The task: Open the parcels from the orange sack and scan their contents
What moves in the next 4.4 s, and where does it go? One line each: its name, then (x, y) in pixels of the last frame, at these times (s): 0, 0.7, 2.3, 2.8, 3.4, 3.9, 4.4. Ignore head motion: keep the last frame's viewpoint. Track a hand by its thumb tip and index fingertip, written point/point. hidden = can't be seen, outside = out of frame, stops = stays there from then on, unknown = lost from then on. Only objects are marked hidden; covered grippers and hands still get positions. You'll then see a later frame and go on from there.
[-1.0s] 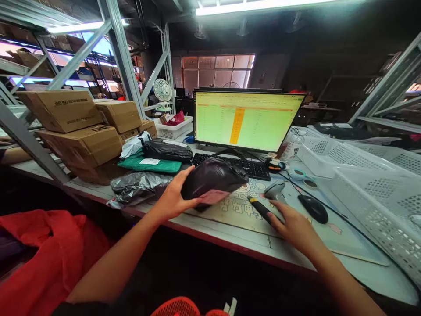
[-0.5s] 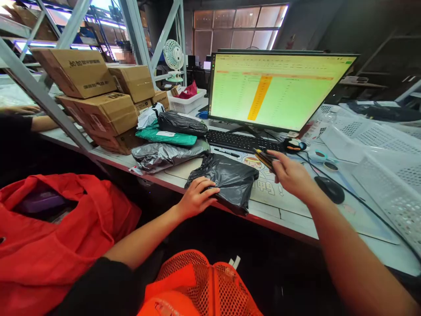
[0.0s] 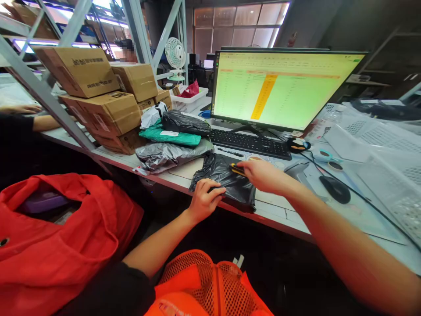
small black plastic mailer: (227, 181) (237, 182) (240, 228) hidden hidden hidden hidden
plain white box: hidden hidden (238, 255) (220, 193) (235, 164) stops
black and yellow utility knife: (239, 170) (279, 187) (287, 196) stops
gray handheld barcode scanner: (298, 173) (298, 173) (298, 173) (298, 173) (298, 173) (272, 188) (282, 180)
left hand: (221, 194)/(225, 190) (242, 183)/(244, 176) (230, 269)/(221, 222) (206, 192)/(198, 176) (228, 173)/(221, 161) (226, 168)/(219, 160) (227, 169)/(220, 161)
right hand: (245, 168)/(236, 169) (278, 186)/(278, 178) (277, 237)/(274, 250) unknown

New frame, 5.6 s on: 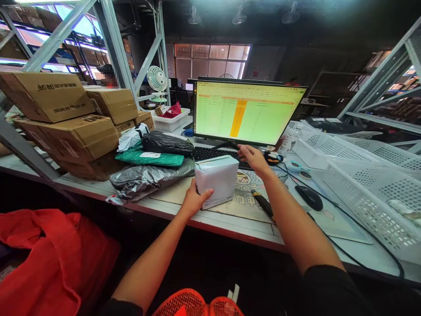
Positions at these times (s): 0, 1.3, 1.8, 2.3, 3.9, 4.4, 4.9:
black plastic mailer with white label: (168, 144) (168, 144) (168, 144) (175, 145) (235, 227) (227, 223) (217, 203)
gray handheld barcode scanner: hidden (290, 196) (290, 196) (290, 196) (280, 209) (285, 190) (285, 193)
left hand: (212, 190)/(204, 180) (199, 166)/(196, 163) (163, 148)/(162, 134) (161, 146)/(164, 140) (207, 198)/(206, 197) (204, 191)/(198, 199) (193, 187)/(182, 199)
right hand: (240, 151)/(236, 149) (342, 299)/(325, 280) outside (304, 248)/(296, 228) (298, 228)/(293, 229) (283, 195)/(290, 191) (252, 171)/(253, 164)

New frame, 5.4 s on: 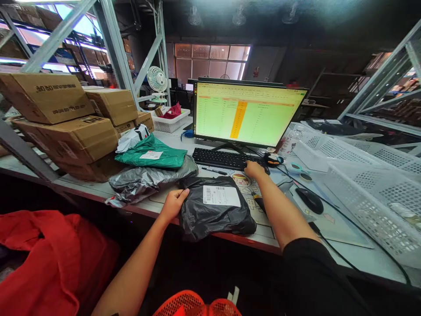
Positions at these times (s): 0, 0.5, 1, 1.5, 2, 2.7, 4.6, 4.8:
black plastic mailer with white label: (216, 208) (194, 177) (216, 208) (219, 207) (218, 209) (207, 230) hidden hidden
white beauty product box: hidden hidden hidden hidden hidden (211, 226) (214, 182) (225, 186)
black and yellow utility knife: (261, 204) (264, 206) (232, 191) (267, 195) (260, 197) (269, 204) stops
left hand: (190, 189)/(181, 201) (194, 183)/(182, 196) (215, 246)/(213, 249) (207, 245)/(202, 250) (222, 209)/(214, 194) (217, 269)/(219, 267) (209, 194)/(200, 180) (214, 201)/(210, 188)
right hand: (242, 168)/(245, 164) (266, 213)/(265, 201) (235, 190)/(230, 189) (263, 193)/(272, 196) (261, 198)/(264, 192) (191, 199)/(192, 192) unknown

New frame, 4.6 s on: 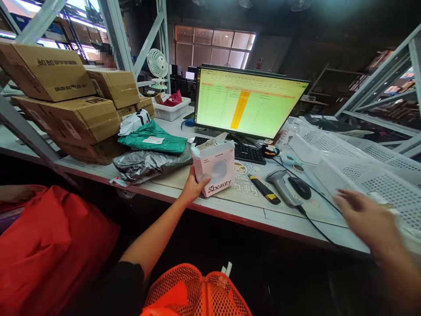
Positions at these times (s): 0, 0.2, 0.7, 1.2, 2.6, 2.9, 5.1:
white beauty product box: (214, 167) (224, 171) (227, 204) (229, 210) (213, 165) (212, 166) hidden
gray handheld barcode scanner: (282, 186) (279, 179) (279, 172) hidden (271, 166) hidden (276, 178)
left hand: (210, 177)/(201, 165) (213, 184)/(210, 173) (211, 192)/(218, 185) (213, 195)/(220, 188) (204, 176)/(199, 171) (204, 176)/(198, 172) unknown

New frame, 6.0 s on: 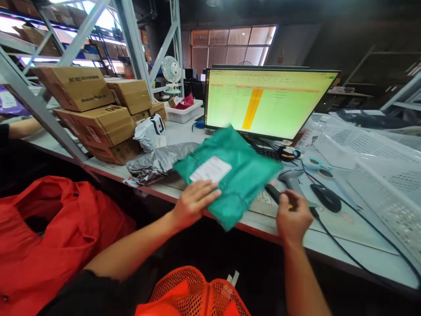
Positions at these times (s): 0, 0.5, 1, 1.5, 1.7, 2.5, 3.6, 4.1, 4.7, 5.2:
green plastic mailer: (228, 174) (235, 198) (232, 200) (235, 202) (232, 174) (194, 163) (219, 178) (233, 199) (233, 202) (235, 203)
black and yellow utility knife: (274, 193) (274, 193) (274, 193) (274, 193) (274, 193) hidden (224, 185) (287, 201) (287, 204) (286, 207)
gray handheld barcode scanner: (293, 183) (291, 179) (259, 180) (297, 184) (295, 185) hidden (298, 193) stops
left hand: (201, 198)/(218, 192) (222, 242)/(237, 229) (212, 245)/(220, 242) (215, 221)/(230, 206) (199, 195)/(205, 189) (180, 178)/(182, 194) (184, 173)/(191, 171) (201, 186)/(194, 190) (229, 207)/(223, 207) (231, 204)/(228, 196)
right hand: (281, 193)/(282, 189) (285, 188)/(294, 186) (271, 194)/(276, 185) (295, 191)/(301, 190) (295, 190)/(303, 187) (253, 162)/(257, 158) (236, 196)/(224, 181) (293, 213)/(289, 199) (251, 190)/(247, 182) (234, 187)/(228, 180)

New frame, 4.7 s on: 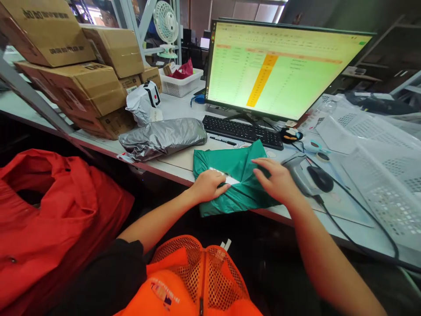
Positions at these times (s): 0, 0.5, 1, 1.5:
green plastic mailer: (236, 180) (236, 181) (236, 181) (236, 171)
flat glossy beige packet: (229, 179) (229, 179) (229, 179) (217, 170)
left hand: (229, 185)/(223, 185) (231, 182)/(229, 175) (237, 183)/(228, 185) (232, 190)/(218, 195)
right hand: (254, 169)/(250, 162) (235, 166)/(229, 160) (225, 175)/(226, 157) (215, 149)/(213, 149)

